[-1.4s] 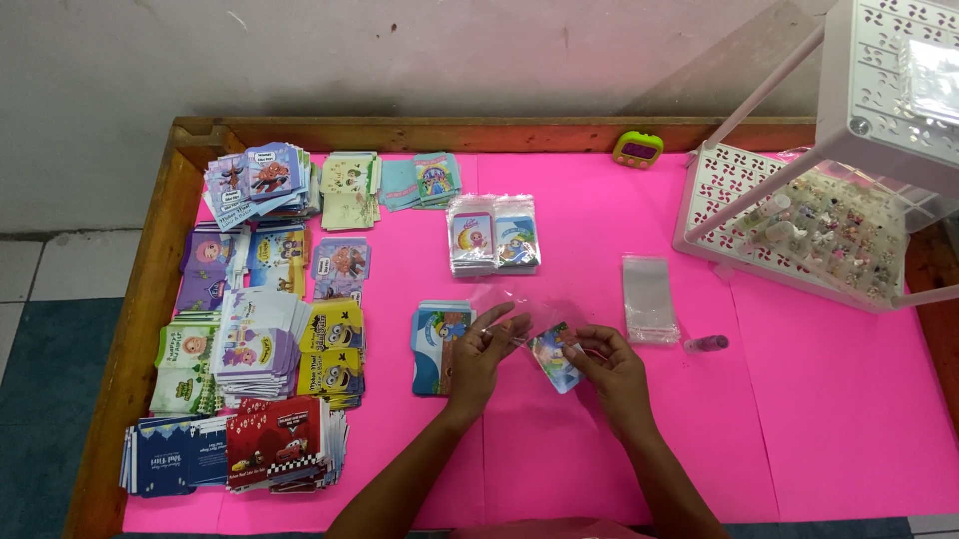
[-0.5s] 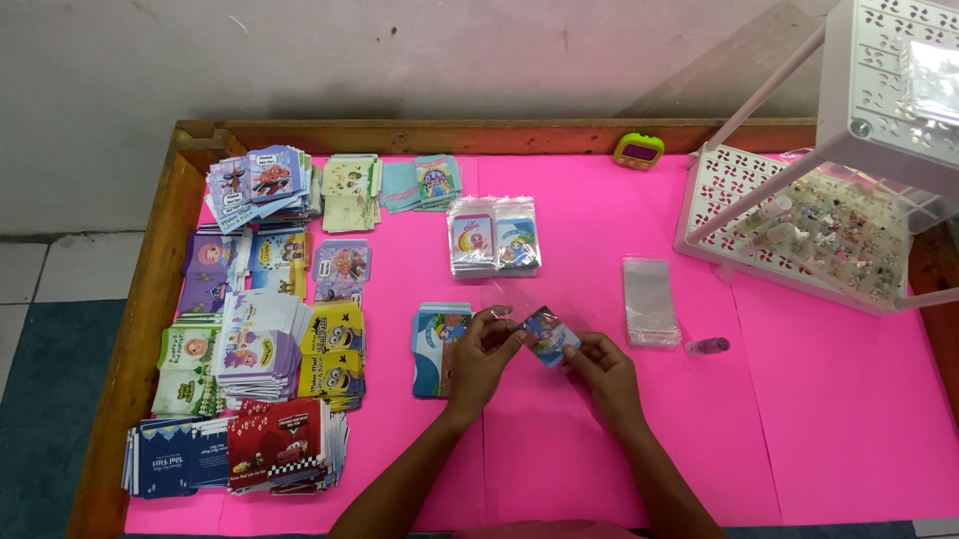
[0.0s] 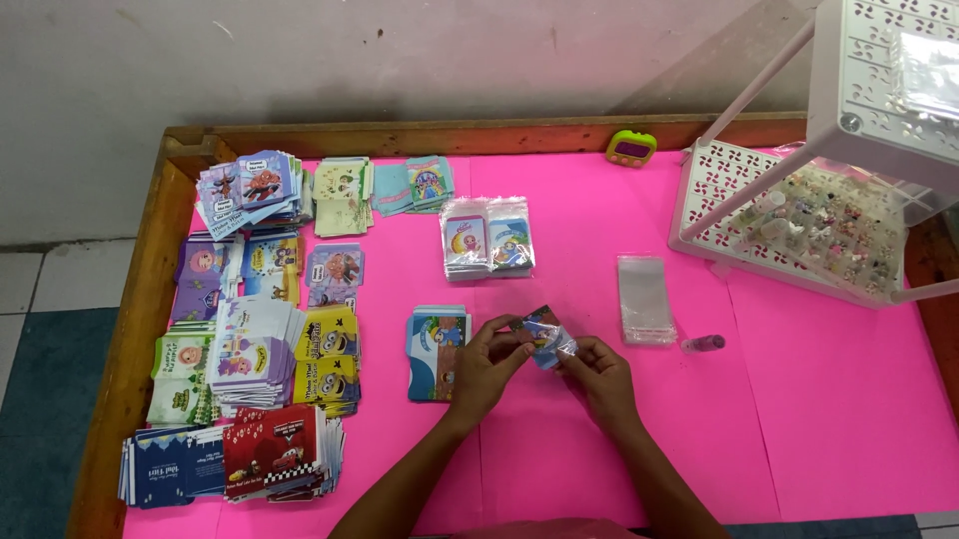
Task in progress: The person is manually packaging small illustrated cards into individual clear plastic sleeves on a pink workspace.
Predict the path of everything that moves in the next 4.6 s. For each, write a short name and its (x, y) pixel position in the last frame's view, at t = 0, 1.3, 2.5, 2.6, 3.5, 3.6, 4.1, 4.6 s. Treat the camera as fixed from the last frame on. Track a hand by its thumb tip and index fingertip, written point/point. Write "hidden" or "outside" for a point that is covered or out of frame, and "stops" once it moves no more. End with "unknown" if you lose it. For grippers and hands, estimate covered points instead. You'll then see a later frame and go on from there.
left hand: (534, 348)/(520, 319) (533, 340)/(530, 335) (525, 336)/(524, 332) (523, 338)/(521, 335) (523, 338)/(522, 332) (526, 340)/(523, 333) (519, 337)/(517, 329) (509, 333)/(510, 321)

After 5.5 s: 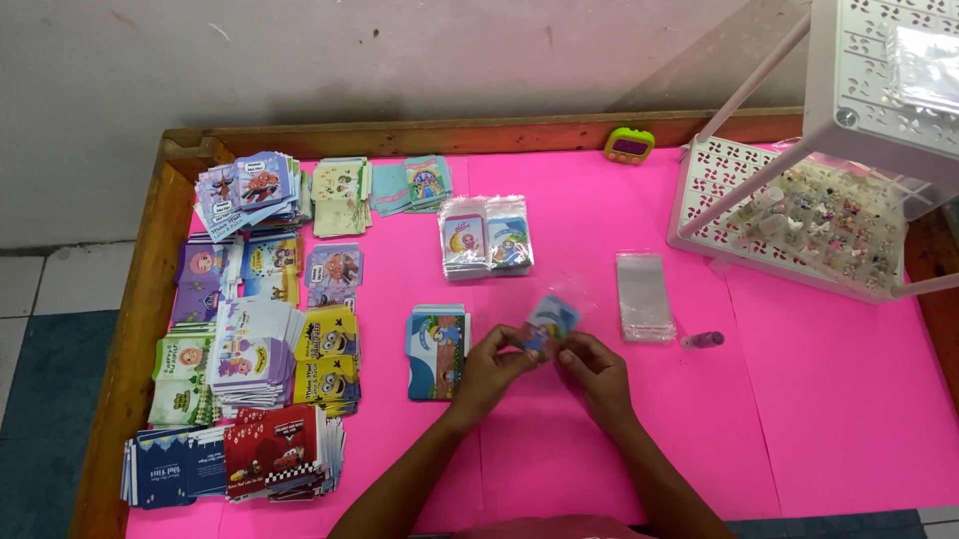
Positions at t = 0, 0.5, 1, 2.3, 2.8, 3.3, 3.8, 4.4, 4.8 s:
folded blue cartoon card: (550, 326) (556, 341) (553, 343) (553, 344) (549, 356) (548, 368) (538, 334) (511, 244) (503, 243)
clear plastic sleeve: (556, 316) (559, 326) (557, 330) (558, 334) (553, 350) (550, 362) (537, 323) (509, 239) (502, 237)
left hand: (537, 353)/(529, 340) (533, 347)/(535, 341) (530, 348)/(532, 342) (527, 354)/(534, 344) (532, 355)/(534, 352) (533, 356)/(537, 348) (512, 335)/(515, 330) (518, 347)/(522, 337) (516, 344)/(520, 334)
right hand: (560, 354)/(557, 342) (556, 344)/(559, 359) (559, 344)/(559, 359) (578, 343)/(584, 314) (565, 345)/(569, 331) (566, 344)/(566, 337) (560, 346)/(562, 339) (533, 254)/(546, 250) (514, 258)/(529, 257)

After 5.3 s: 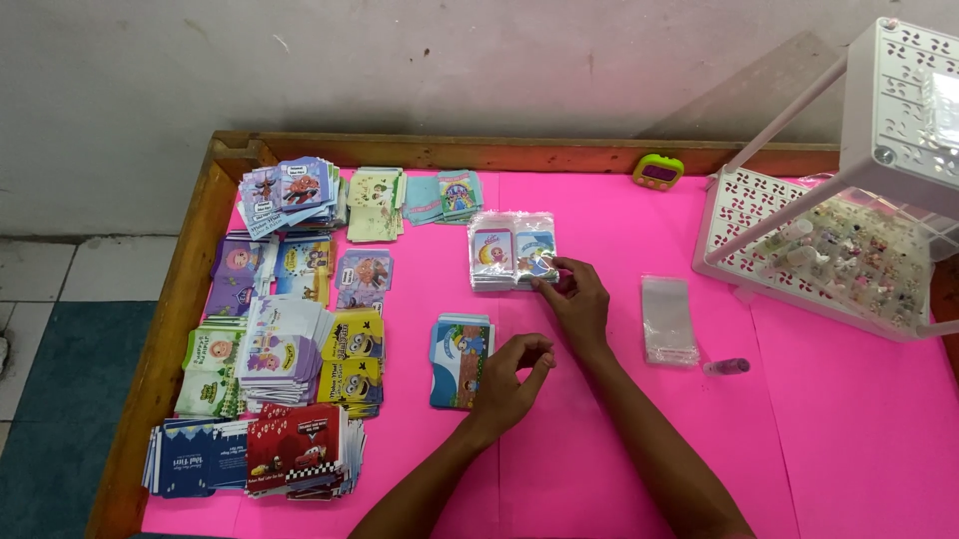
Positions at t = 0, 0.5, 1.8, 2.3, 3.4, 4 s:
unfolded blue card with white back: (458, 365) (458, 365) (544, 353) (549, 360) stops
small purple glue stick: (728, 367) (728, 367) (728, 367) (728, 368) (614, 374) (584, 408)
left hand: (546, 354)/(551, 346) (531, 343)/(532, 333) (569, 388)/(566, 384) (562, 390)/(570, 378) (554, 375)/(557, 355) (557, 377)/(562, 363)
right hand: (533, 281)/(556, 262) (547, 287)/(574, 268) (633, 362)/(644, 355) (701, 360)/(724, 364) (580, 378)/(606, 367) (574, 406)/(581, 396)

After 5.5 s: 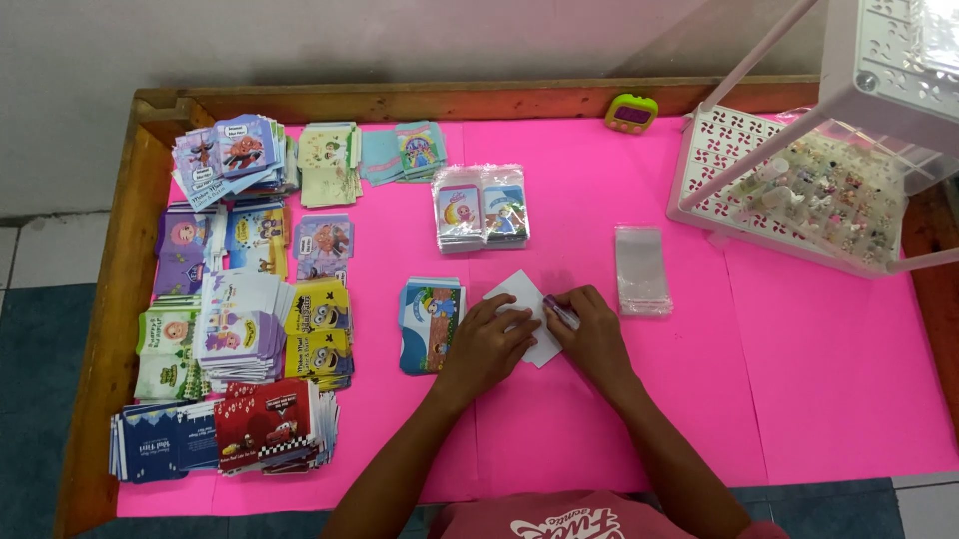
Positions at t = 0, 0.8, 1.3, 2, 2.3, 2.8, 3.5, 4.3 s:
small purple glue stick: (560, 313) (575, 353) (560, 313) (575, 334) (548, 374) (558, 371) (566, 321) (581, 351)
right hand: (548, 311)/(557, 304) (558, 351)/(568, 340) (544, 312)/(557, 304) (558, 333)/(570, 323) (534, 373)/(541, 365) (544, 370)/(552, 361) (551, 320)/(562, 313) (565, 350)/(579, 343)

